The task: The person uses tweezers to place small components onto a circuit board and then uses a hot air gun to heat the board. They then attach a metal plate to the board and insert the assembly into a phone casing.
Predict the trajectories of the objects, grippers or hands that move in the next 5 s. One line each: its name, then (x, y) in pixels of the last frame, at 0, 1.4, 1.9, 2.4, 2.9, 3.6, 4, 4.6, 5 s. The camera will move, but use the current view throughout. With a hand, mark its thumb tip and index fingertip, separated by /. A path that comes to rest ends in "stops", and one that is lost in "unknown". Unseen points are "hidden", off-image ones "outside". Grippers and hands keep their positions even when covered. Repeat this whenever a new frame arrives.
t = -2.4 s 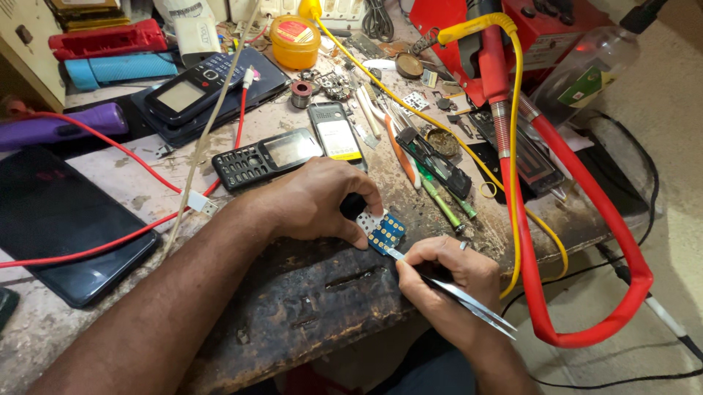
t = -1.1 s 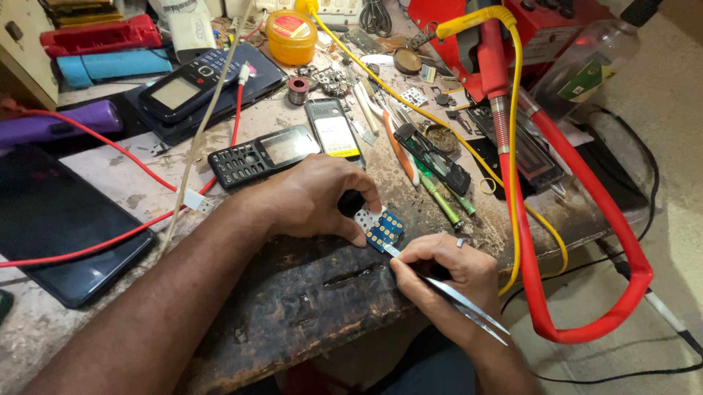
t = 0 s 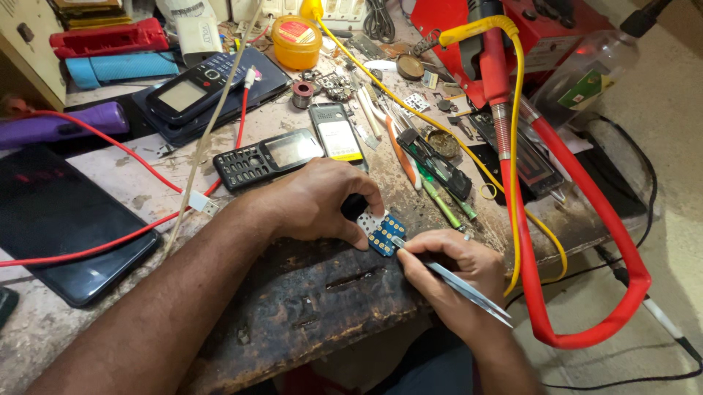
metal tweezers: (454, 281) (456, 270) (453, 270) (454, 271) (457, 291) (464, 278) (472, 264) (443, 275) (427, 274)
left hand: (360, 252)/(376, 212) (361, 249)/(375, 213) (360, 250)/(375, 213) (362, 251)/(376, 213) (360, 250)/(376, 212) (363, 249)/(389, 182) (368, 247)/(358, 217) (367, 237)/(359, 225) (360, 234)/(356, 226)
right hand: (404, 256)/(408, 248) (412, 244)/(416, 240) (411, 245)/(414, 241) (412, 243)/(415, 241) (406, 267)/(410, 259) (415, 254)/(418, 242) (423, 241)/(424, 225) (399, 247)/(397, 235) (389, 247)/(388, 232)

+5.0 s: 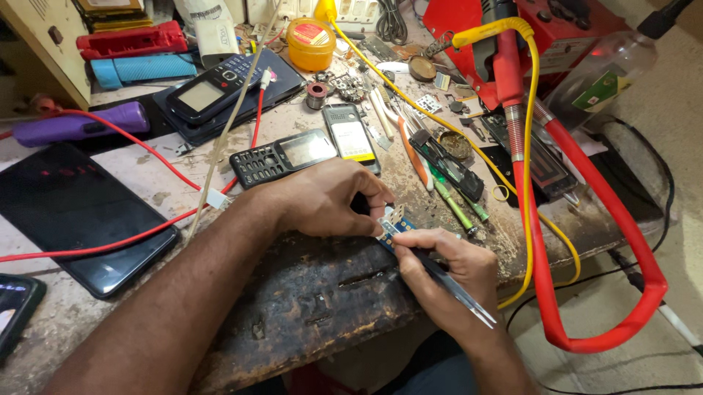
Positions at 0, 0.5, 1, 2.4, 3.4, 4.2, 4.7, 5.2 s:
metal tweezers: (439, 274) (432, 273) (436, 272) (423, 213) (429, 248) (438, 247) (434, 246) (443, 238)
white perforated keypad plate: (390, 216) (388, 215) (388, 215) (375, 223) stops
blue phone circuit board with screen: (380, 222) (378, 219) (379, 220) (361, 216) stops
left hand: (373, 234)/(368, 225) (369, 234)/(365, 227) (370, 235)/(370, 227) (383, 282)/(375, 233) (382, 284)/(369, 240) (382, 285)/(370, 240) (382, 284)/(370, 243) (383, 283)/(370, 236)
right hand: (402, 247)/(401, 232) (399, 251)/(397, 232) (399, 247)/(400, 234) (380, 222)/(386, 195) (388, 243)/(388, 229) (396, 243)/(394, 231) (393, 244)/(392, 232) (403, 233)/(403, 223)

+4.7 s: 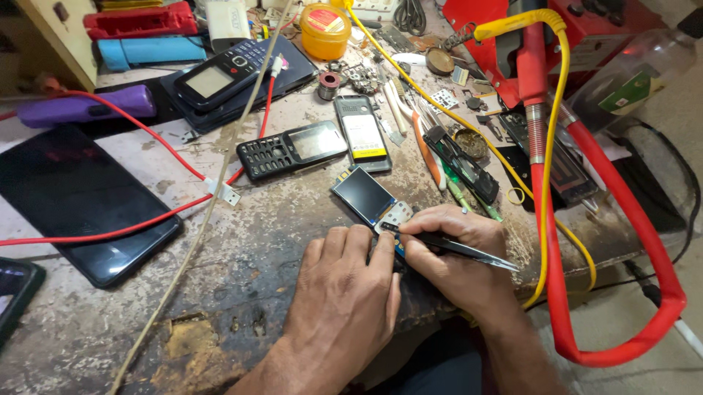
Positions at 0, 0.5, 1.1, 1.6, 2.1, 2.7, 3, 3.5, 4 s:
right hand: (409, 241)/(409, 229) (419, 231)/(420, 220) (412, 236)/(410, 222) stops

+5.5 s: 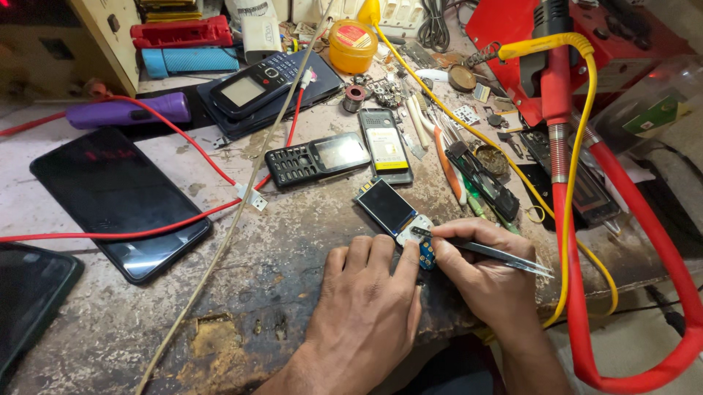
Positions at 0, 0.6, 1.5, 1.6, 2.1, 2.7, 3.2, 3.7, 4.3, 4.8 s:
metal tweezers: (481, 249) (513, 225) (512, 231) (491, 232) (472, 233) stops
right hand: (440, 242)/(437, 232) (490, 209)/(476, 211) (466, 228)/(460, 224) (440, 234)/(447, 225) (425, 238)/(433, 230) (426, 240)/(436, 232) stops

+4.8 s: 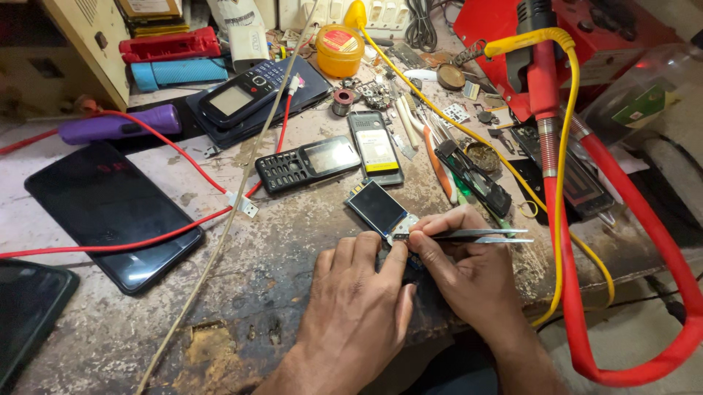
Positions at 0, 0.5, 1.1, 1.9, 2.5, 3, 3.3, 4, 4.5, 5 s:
metal tweezers: (462, 235) (464, 235) (465, 236) (497, 220) (472, 199) (462, 210) (444, 206) stops
white perforated keypad plate: (403, 227) (404, 226) (404, 227) (408, 230) (412, 232) (417, 234) (415, 236) (424, 234) (425, 240) (409, 237)
left hand: (410, 292)/(398, 241) (412, 291)/(400, 239) (412, 291)/(400, 239) (413, 289)/(404, 238) (415, 305)/(418, 252) (421, 313)/(427, 266) (418, 308)/(419, 264) (392, 264)/(426, 245) (412, 261)/(417, 256) (397, 270)/(401, 202)
right hand: (418, 241)/(430, 232) (417, 241)/(428, 231) (417, 242)/(431, 232) (455, 221)/(465, 209) (452, 222)/(479, 187) (453, 224)/(469, 195) (451, 223)/(464, 201) (454, 243)/(441, 232) (454, 249)/(443, 243) (431, 262)/(425, 219)

